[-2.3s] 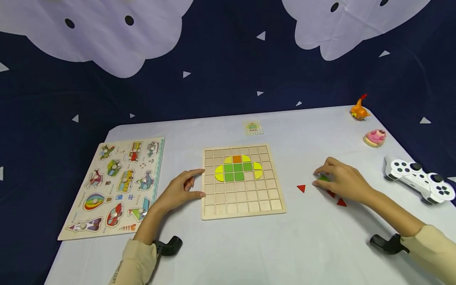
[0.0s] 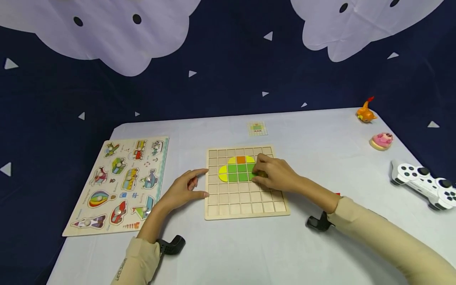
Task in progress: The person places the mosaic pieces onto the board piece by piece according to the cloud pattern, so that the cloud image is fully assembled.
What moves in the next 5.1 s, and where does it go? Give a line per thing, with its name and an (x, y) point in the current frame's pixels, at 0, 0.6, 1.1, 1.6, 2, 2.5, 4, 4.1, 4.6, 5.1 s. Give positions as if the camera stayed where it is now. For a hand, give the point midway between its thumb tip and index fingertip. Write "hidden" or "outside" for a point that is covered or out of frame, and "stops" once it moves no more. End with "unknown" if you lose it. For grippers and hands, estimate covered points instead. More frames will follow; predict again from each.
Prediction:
red triangle mosaic tile: hidden hidden hidden (307, 187) (306, 187) (285, 183) (234, 187) stops
right hand: (254, 178) (261, 177) (298, 185) (308, 190) (307, 189) (286, 186) (235, 189) (235, 189) (235, 191) (249, 186)

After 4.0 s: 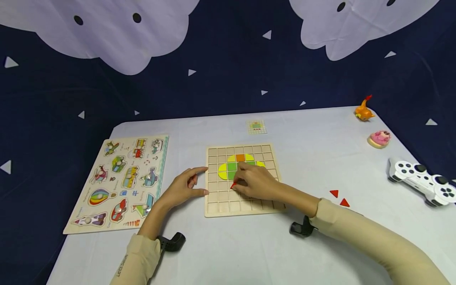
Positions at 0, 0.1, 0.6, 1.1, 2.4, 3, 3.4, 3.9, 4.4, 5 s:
red triangle mosaic tile: (334, 193) (334, 193) (334, 193) (334, 193) (335, 192) (335, 192) (334, 191) (309, 186) (276, 184) (253, 184)
right hand: (234, 187) (234, 187) (234, 188) (248, 184) (335, 192) (338, 194) (336, 194) (310, 189) (278, 188) (253, 187)

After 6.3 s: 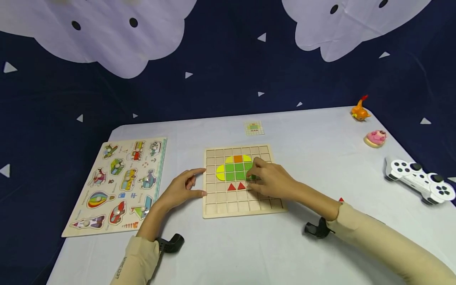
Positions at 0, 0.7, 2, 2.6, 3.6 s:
red triangle mosaic tile: (341, 201) (341, 201) (339, 196) (308, 186) (256, 183)
right hand: (249, 184) (315, 187) (340, 199) (309, 190) (256, 185)

